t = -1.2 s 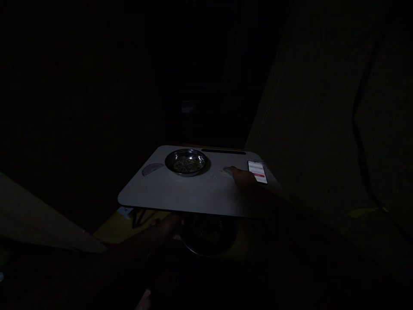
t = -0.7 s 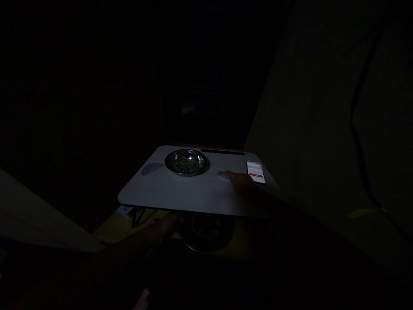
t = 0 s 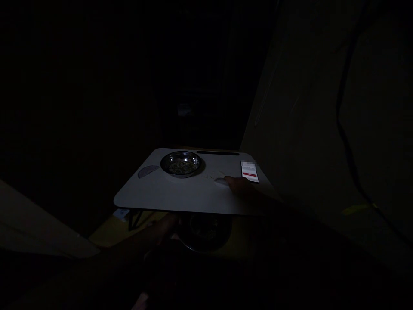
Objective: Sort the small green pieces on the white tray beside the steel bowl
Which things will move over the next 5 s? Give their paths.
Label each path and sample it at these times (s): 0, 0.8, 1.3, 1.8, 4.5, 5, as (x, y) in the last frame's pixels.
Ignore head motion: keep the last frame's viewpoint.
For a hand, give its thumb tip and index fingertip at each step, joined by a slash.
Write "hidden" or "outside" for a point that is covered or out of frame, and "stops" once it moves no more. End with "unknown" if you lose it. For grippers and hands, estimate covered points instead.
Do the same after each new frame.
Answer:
clear plastic protractor scraper: (221, 181) (220, 176) (217, 178) (219, 175) (215, 181) (205, 192)
right hand: (229, 185)/(226, 179) (227, 180)/(224, 173) (224, 181)/(221, 176) (225, 180)/(222, 173) (221, 186)/(217, 179) (214, 195)/(208, 191)

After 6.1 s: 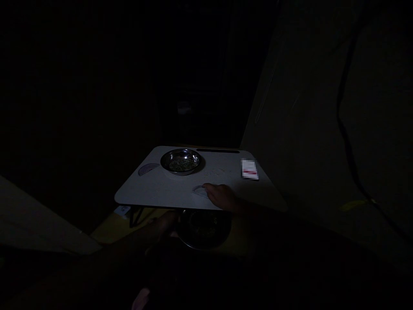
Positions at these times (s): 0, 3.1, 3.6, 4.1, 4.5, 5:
clear plastic protractor scraper: (201, 190) (226, 177) (224, 179) (218, 172) (226, 165) (222, 165)
left hand: (181, 220)/(185, 219) (181, 219)/(184, 216) (184, 213)/(183, 218) (178, 221)/(180, 221) (178, 221)/(180, 221) (175, 222)/(176, 220)
right hand: (208, 192)/(203, 186) (235, 178)/(231, 174) (235, 181)/(231, 179) (229, 176)/(226, 173) (232, 169)/(230, 165) (229, 170)/(227, 167)

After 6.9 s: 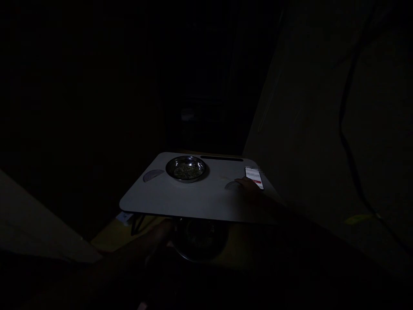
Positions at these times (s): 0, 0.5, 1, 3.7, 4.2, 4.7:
wide steel bowl with few pieces: hidden (195, 239) (195, 242) (210, 246) stops
handful of small green pieces: hidden hidden (186, 171) hidden hidden (205, 187)
right hand: (239, 185)/(235, 181) (220, 179)/(217, 172) (185, 174)/(182, 168) (205, 185)/(206, 186) stops

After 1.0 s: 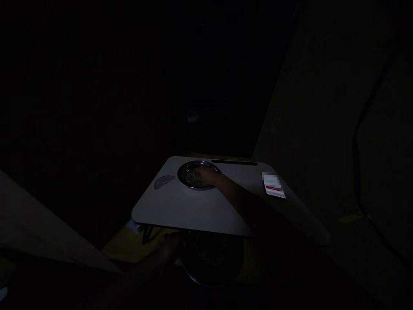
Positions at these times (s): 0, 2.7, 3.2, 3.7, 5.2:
wide steel bowl with few pieces: (211, 257) (227, 260) (227, 260) (227, 259) hidden
handful of small green pieces: (197, 177) hidden hidden (219, 194) (225, 195)
left hand: (187, 245)/(188, 244) (199, 240)/(198, 241) (200, 242)/(201, 241) (200, 242)/(201, 242) unknown
right hand: (196, 180)/(193, 173) (219, 192)/(219, 193) (219, 191)/(218, 191) (221, 193)/(220, 191) (223, 188)/(220, 189)

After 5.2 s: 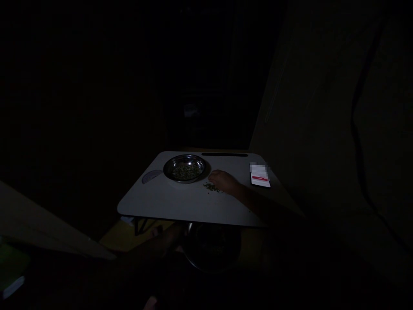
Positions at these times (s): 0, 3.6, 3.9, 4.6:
right hand: (211, 180)/(209, 182) (244, 176)/(241, 176) (241, 178)/(238, 177) (242, 181)/(238, 181)

